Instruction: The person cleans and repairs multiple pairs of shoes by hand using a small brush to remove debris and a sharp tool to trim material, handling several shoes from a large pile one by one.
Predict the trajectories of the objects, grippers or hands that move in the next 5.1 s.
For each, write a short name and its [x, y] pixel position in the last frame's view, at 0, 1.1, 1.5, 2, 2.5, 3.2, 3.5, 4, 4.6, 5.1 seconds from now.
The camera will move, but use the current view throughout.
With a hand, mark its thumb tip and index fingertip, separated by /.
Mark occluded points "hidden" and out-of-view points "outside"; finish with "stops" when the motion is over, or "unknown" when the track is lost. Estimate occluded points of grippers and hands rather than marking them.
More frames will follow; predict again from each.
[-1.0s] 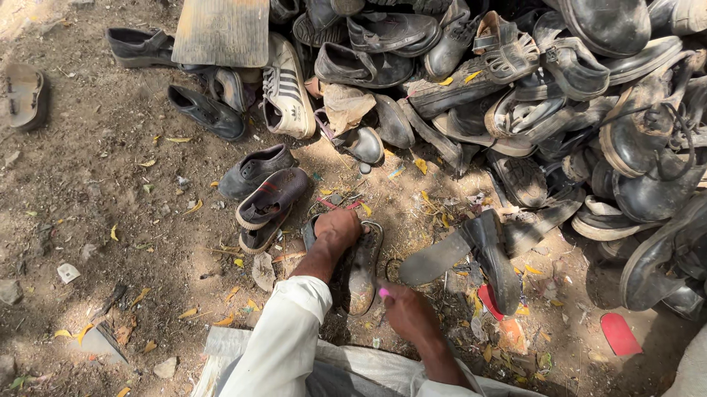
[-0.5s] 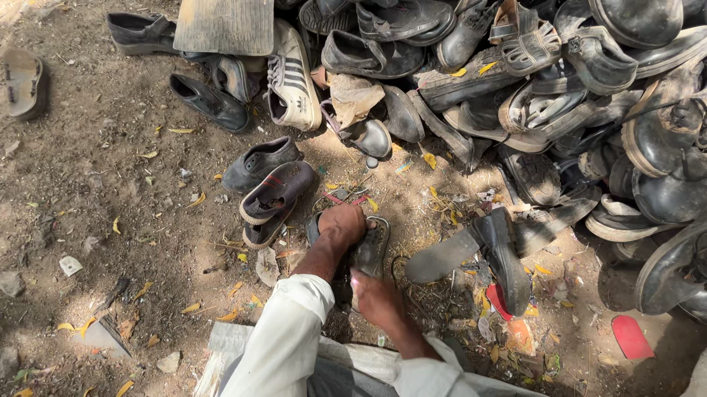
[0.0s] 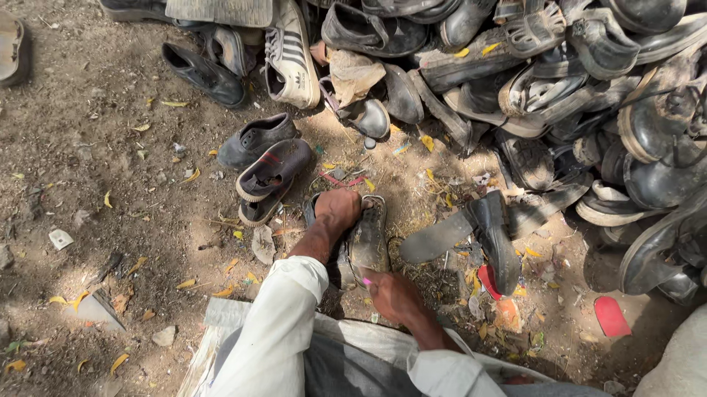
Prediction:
pink-handled knife: [362, 276] [405, 275] [414, 266] [447, 239] [456, 238] [466, 240] [569, 258] [511, 246] [631, 226] [607, 213]
worn rubber shoe sole: [368, 240] [367, 246] [373, 244] [394, 213] [369, 203] hidden hidden hidden hidden hidden
dusty black shoe upper: [314, 215] [315, 220] [324, 244] [324, 244] [324, 244] [324, 244] [360, 210] [418, 196] [422, 242] [419, 243]
black leather lace-up shoe: [494, 241] [494, 241] [494, 241] [494, 241] [494, 241] [494, 241] [494, 241] [489, 222] [580, 230] [554, 221]
left hand: [362, 201]/[348, 210] [369, 207]/[352, 210] [380, 243]/[355, 230] [390, 228]/[389, 212] [362, 211]/[354, 210] [327, 245]/[284, 230] [351, 209]/[343, 197] [455, 210]/[449, 186] [532, 317]/[519, 278] [471, 300]/[481, 269]
right hand: [372, 283]/[362, 267] [417, 294]/[414, 271] [420, 287]/[423, 265] [444, 262]/[454, 243] [452, 260]/[464, 242] [459, 266]/[471, 251] [555, 282]/[564, 268] [495, 267]/[518, 252] [609, 264]/[636, 252] [585, 249]/[611, 235]

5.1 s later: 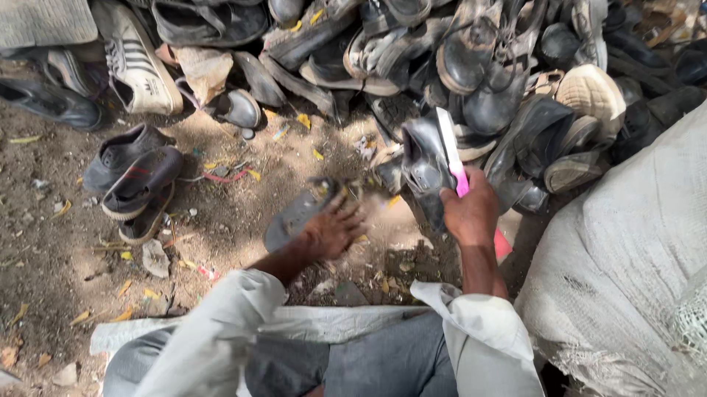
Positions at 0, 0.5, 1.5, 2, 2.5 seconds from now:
pink-handled knife: [452, 152] [445, 164] [413, 168] [401, 180] [401, 184]
dusty black shoe upper: [298, 217] [268, 218] [268, 218] [282, 197] [285, 194]
black leather lace-up shoe: [429, 171] [422, 183] [397, 190] [393, 206] [401, 206]
flat grey insole: [324, 223] [324, 223] [324, 223] [311, 211] [317, 203]
red rubber scrap: [389, 244] [389, 244] [389, 244] [284, 206] [283, 199]
left hand: [367, 259]/[377, 230] [383, 314]/[403, 300] [243, 237]/[219, 223] [284, 218]/[258, 210] [255, 206]/[248, 208]
right hand: [443, 189]/[460, 171] [437, 202]/[451, 181] [413, 206]/[425, 189] [405, 215]/[414, 194] [410, 214]/[424, 198]

